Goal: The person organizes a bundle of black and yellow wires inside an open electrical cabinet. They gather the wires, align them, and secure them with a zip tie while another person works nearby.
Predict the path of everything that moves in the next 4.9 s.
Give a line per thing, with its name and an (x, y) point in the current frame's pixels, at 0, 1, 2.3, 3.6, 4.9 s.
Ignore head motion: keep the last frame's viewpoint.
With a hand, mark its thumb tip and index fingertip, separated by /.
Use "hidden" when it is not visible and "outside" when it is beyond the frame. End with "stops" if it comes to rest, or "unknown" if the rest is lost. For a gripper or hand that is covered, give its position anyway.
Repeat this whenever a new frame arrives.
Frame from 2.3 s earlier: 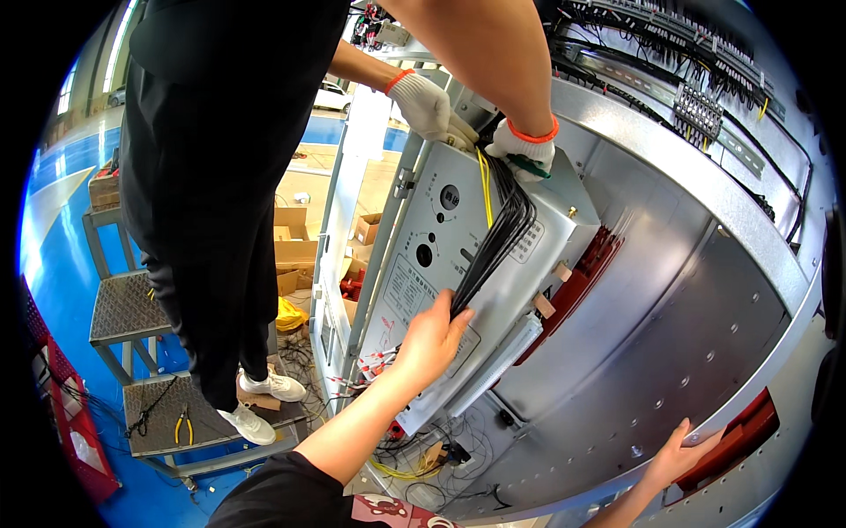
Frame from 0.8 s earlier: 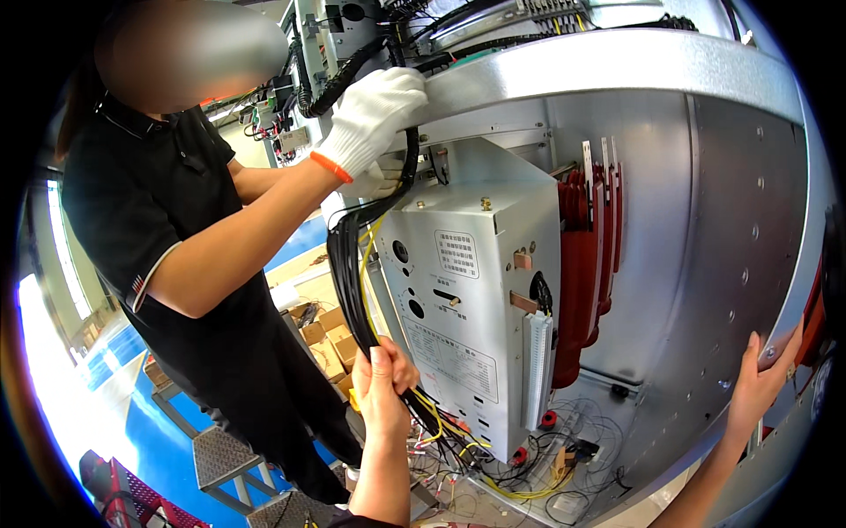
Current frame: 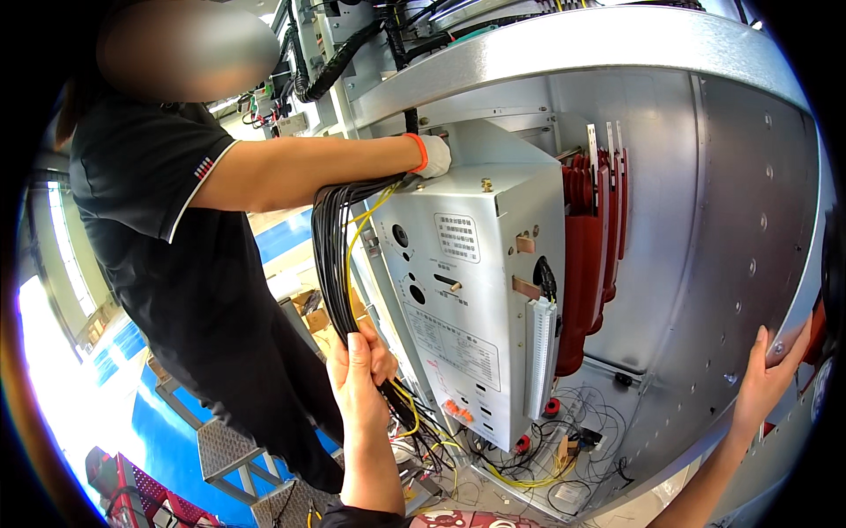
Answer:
bundle of black and yellow wires: (338, 301) (377, 305) (416, 309) (411, 327) (410, 321)
left hand: (352, 331)/(370, 337) (388, 343)/(399, 343) (442, 343)/(442, 348) stops
right hand: (773, 329)/(803, 309) (772, 329)/(805, 307) (757, 339)/(797, 314) stops

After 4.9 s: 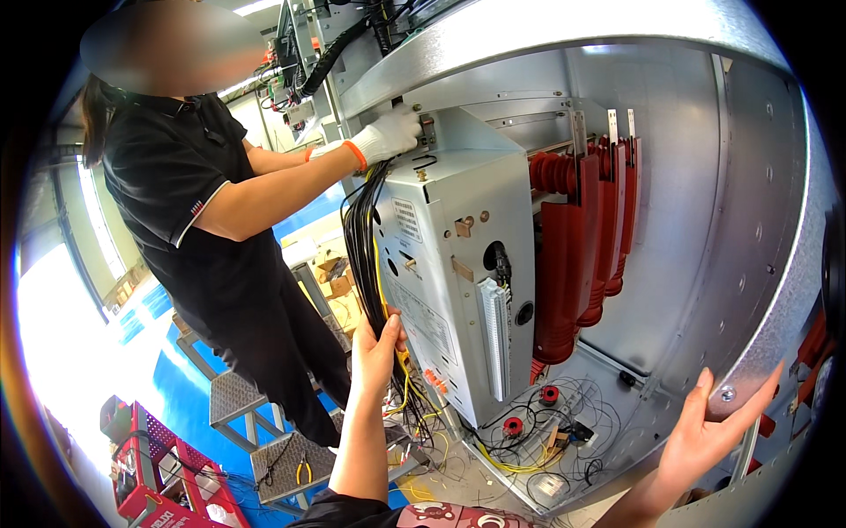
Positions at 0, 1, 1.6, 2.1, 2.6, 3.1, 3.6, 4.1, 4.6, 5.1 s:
right hand: (720, 375)/(776, 357) (716, 381)/(776, 363) (717, 381)/(774, 364) (716, 382)/(774, 364) (703, 372)/(773, 349) (703, 371)/(773, 349) (705, 372)/(775, 349) (705, 372)/(774, 350) (712, 387)/(777, 352) (714, 382)/(777, 354)

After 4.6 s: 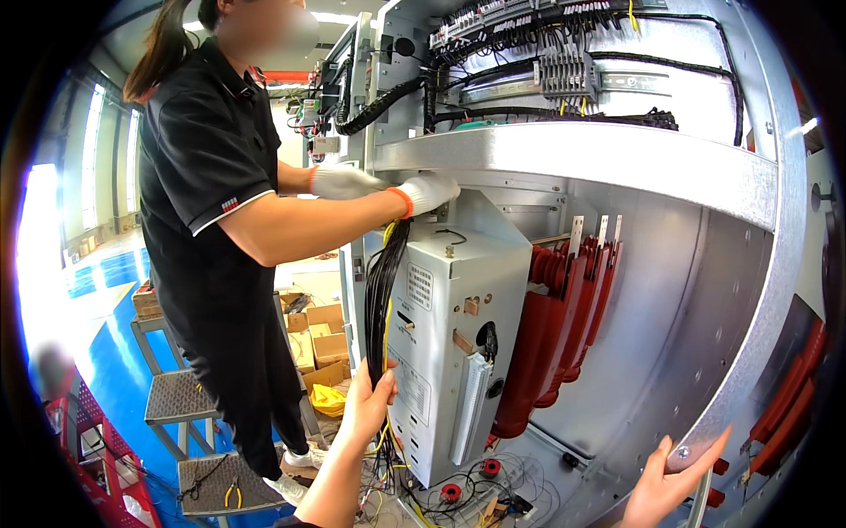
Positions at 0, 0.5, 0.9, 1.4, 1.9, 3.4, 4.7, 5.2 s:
bundle of black and yellow wires: (375, 337) (376, 340) (370, 341) (393, 337) (397, 332) (370, 348) (377, 382) (377, 392)
left hand: (391, 372)/(393, 366) (390, 373)/(393, 364) (389, 374)/(391, 365) (413, 374)/(413, 366) (394, 382)/(395, 368) (373, 388)/(377, 396) (345, 381)/(394, 405) (345, 388)/(395, 407)
right hand: (667, 453)/(726, 422) (669, 449)/(726, 423) (658, 449)/(719, 424) (659, 453)/(719, 421) (754, 316)/(820, 258) (762, 260)/(800, 241) unknown

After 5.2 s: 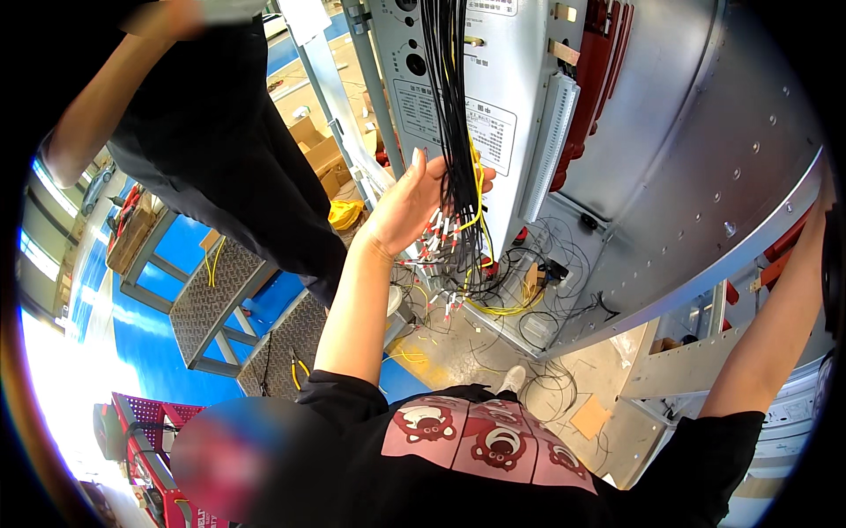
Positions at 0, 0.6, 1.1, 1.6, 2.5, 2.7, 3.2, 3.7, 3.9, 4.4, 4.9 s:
bundle of black and yellow wires: (456, 139) (464, 145) (471, 123) (456, 79) (456, 60) (448, 67) (454, 95) (465, 101) (459, 75) (457, 71) (453, 55)
left hand: (418, 144)/(478, 156) (413, 154)/(488, 169) (410, 171)/(463, 169) (434, 201)/(425, 157) (366, 163)/(362, 157) (358, 164)/(350, 159) (327, 174)/(322, 162) (395, 163)/(397, 136) (439, 161)/(447, 142) (501, 179)/(506, 170) (540, 176)/(532, 173)

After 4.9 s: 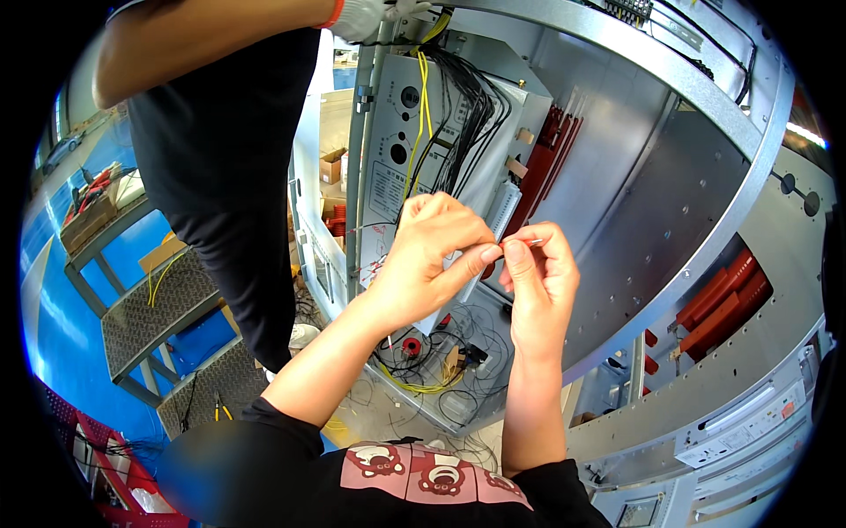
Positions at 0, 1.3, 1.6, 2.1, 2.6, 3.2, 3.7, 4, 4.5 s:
bundle of black and yellow wires: (452, 165) (440, 187) (447, 200) (469, 178) (451, 251) (437, 263) (477, 283) (472, 276) (466, 265)
left hand: (492, 254)/(485, 252) (503, 267)/(516, 243) (393, 211)/(394, 185) (457, 173)/(451, 140) (440, 283)/(449, 285) (420, 315)/(425, 302) (431, 329)/(447, 343) (382, 353)/(415, 339) (416, 340)/(389, 299)
right hand: (517, 237)/(517, 243) (559, 274)/(563, 273) (537, 300)/(543, 293) (565, 312)/(566, 309) (512, 331)/(516, 323) (435, 323)/(424, 308) (474, 307)/(450, 292) (466, 306)/(452, 297) (444, 308)/(439, 297)

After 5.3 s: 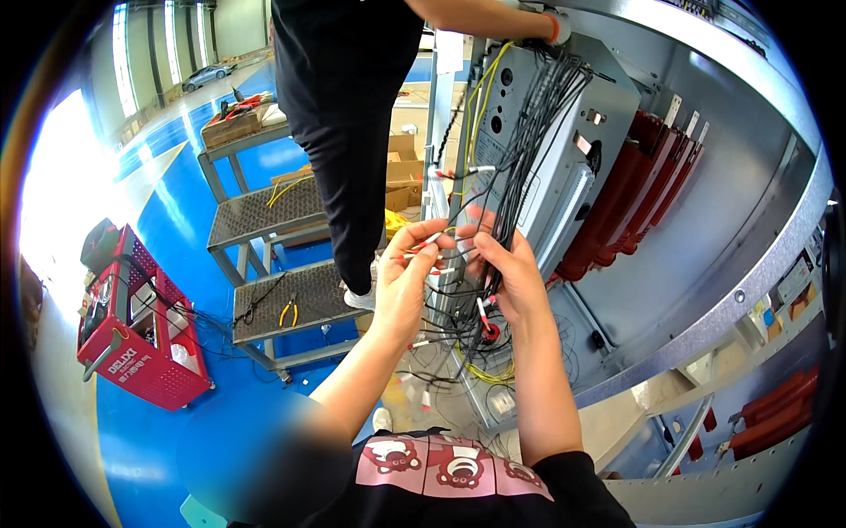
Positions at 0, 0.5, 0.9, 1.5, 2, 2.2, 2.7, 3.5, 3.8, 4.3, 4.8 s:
bundle of black and yellow wires: (509, 205) (499, 216) (498, 210) (511, 208) (493, 235) (492, 239) (488, 245) (499, 240) (506, 240) stops
left hand: (433, 242)/(443, 224) (441, 253)/(438, 253) (442, 264)/(439, 252) (440, 267)/(437, 250) (421, 289)/(421, 282) (421, 292)/(419, 285) (419, 294)/(419, 286) (427, 293)/(429, 283) (436, 289)/(432, 286) (442, 292)/(433, 286) (430, 287)/(424, 283)
right hand: (479, 236)/(473, 219) (452, 253)/(464, 249) (452, 248)/(461, 236) (478, 230)/(482, 222) (447, 282)/(444, 268) (445, 290)/(444, 275) (436, 291)/(437, 280) (452, 281)/(452, 276) (453, 286)/(457, 278) (456, 283)/(461, 272) (460, 283)/(471, 267)

